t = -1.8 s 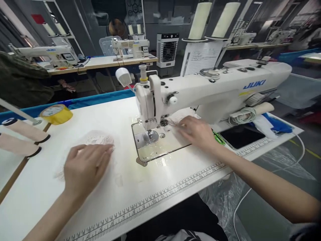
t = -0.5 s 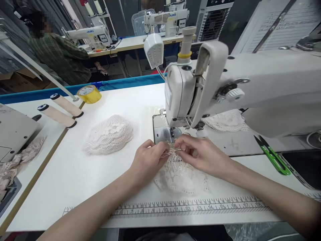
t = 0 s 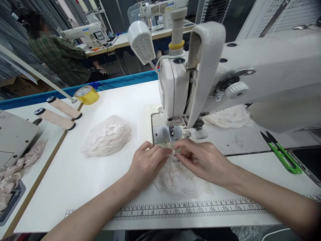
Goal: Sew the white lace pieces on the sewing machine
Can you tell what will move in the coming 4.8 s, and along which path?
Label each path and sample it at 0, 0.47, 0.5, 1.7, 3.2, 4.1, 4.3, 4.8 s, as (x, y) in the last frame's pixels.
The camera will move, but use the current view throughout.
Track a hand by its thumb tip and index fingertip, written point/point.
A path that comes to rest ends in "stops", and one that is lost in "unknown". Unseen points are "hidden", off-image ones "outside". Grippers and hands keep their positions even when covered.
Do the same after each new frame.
white lace piece: (180, 175) (179, 177) (179, 177) (187, 170) (184, 157) (178, 147) (177, 143) (178, 139)
left hand: (167, 152)/(171, 152) (167, 153)/(169, 154) (167, 153)/(170, 155) (174, 157)/(178, 151) (177, 155)/(176, 142) (178, 172)/(173, 163) (170, 156)/(171, 159) (171, 142)/(167, 152)
right hand: (179, 154)/(175, 151) (180, 155)/(171, 154) (180, 154)/(172, 154) (177, 140)/(177, 142) (180, 140)/(178, 132) (189, 165)/(191, 166) (188, 150)/(191, 156) (187, 137)/(179, 137)

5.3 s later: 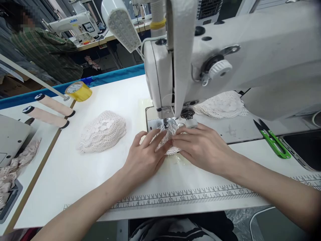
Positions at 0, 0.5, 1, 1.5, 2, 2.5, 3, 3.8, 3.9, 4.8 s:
white lace piece: (171, 136) (170, 133) (168, 133) (166, 131) (165, 130) (162, 125) (162, 124) (160, 118) (161, 118) (174, 145)
left hand: (164, 149)/(172, 142) (164, 144)/(171, 136) (164, 146)/(170, 138) (163, 140)/(168, 133) (164, 144)/(168, 137) (164, 144)/(168, 136) (163, 142)/(169, 134) (162, 137)/(167, 129) (161, 135)/(165, 126) (168, 146)/(169, 134)
right hand: (181, 141)/(175, 145) (182, 137)/(173, 140) (179, 133)/(171, 135) (180, 130)/(171, 132) (176, 135)/(171, 135) (174, 135)/(171, 132) (173, 134)/(171, 129) (172, 132)/(173, 129) (174, 131)/(174, 130) (180, 131)/(173, 127)

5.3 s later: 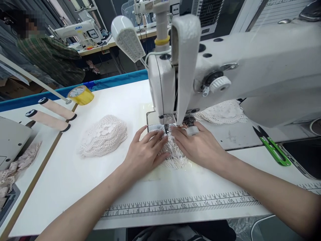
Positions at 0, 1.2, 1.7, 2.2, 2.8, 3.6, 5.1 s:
white lace piece: (174, 150) (172, 145) (170, 141) (167, 136) (164, 131) (159, 123) (171, 174)
left hand: (169, 152)/(169, 138) (165, 153)/(171, 143) (163, 149)/(170, 141) (162, 147)/(169, 139) (167, 152)/(169, 141) (167, 146)/(167, 133) (163, 149)/(163, 151)
right hand: (179, 137)/(175, 134) (182, 144)/(175, 150) (181, 141)/(172, 144) (178, 143)/(170, 143) (173, 144)/(170, 142) (174, 138)/(173, 135) (169, 148)/(169, 150)

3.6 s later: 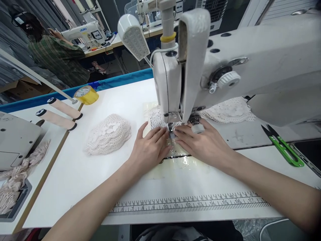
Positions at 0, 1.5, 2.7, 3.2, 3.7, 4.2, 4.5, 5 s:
white lace piece: (163, 122) (176, 172) (186, 175) (196, 193) (191, 171) (190, 164) (186, 159) (185, 154)
left hand: (171, 144)/(171, 132) (167, 148)/(167, 149) (165, 149)/(169, 151) (181, 170)/(179, 174) (173, 155)/(178, 149) (172, 150)/(176, 142) (171, 151)/(175, 141) (173, 148)/(175, 138)
right hand: (178, 137)/(177, 133) (173, 146)/(173, 148) (185, 156)/(175, 159) (184, 162)/(186, 171) (179, 135)/(180, 136) (184, 135)/(181, 131) (180, 139)/(178, 133) (181, 136)/(178, 130)

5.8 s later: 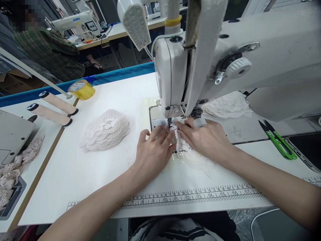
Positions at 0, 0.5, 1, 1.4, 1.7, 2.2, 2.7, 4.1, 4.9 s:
white lace piece: (183, 147) (181, 141) (175, 127) (175, 129) (176, 129) (175, 128) (176, 127) (181, 136) (163, 126)
left hand: (172, 142)/(175, 131) (171, 140)/(174, 130) (171, 129)/(172, 130) (170, 135)/(174, 135) (172, 147)/(176, 139) (172, 141)/(173, 134) (172, 142)/(172, 135) (170, 140)/(164, 137) (173, 144)/(176, 134)
right hand: (182, 129)/(178, 122) (180, 138)/(178, 130) (182, 131)/(179, 129) (183, 135)/(178, 137) (183, 136)/(176, 137) (180, 134)/(175, 133) (177, 137)/(175, 133) (197, 120)/(190, 129) (190, 133)/(176, 134)

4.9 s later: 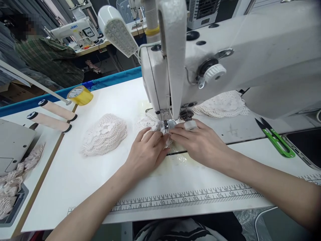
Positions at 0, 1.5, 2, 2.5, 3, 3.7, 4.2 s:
white lace piece: (158, 129) (162, 135) (155, 133) (153, 132) (153, 131) (151, 127) (151, 126)
left hand: (169, 146)/(171, 136) (164, 136)/(166, 130) (164, 144)/(169, 138) (164, 146)/(170, 138) (164, 142)/(169, 135) stops
right hand: (185, 135)/(172, 136) (172, 128)/(172, 130) (176, 139)/(174, 143) (177, 140)/(172, 142) (174, 139)/(171, 138) (173, 138)/(170, 136) (173, 137)/(170, 134)

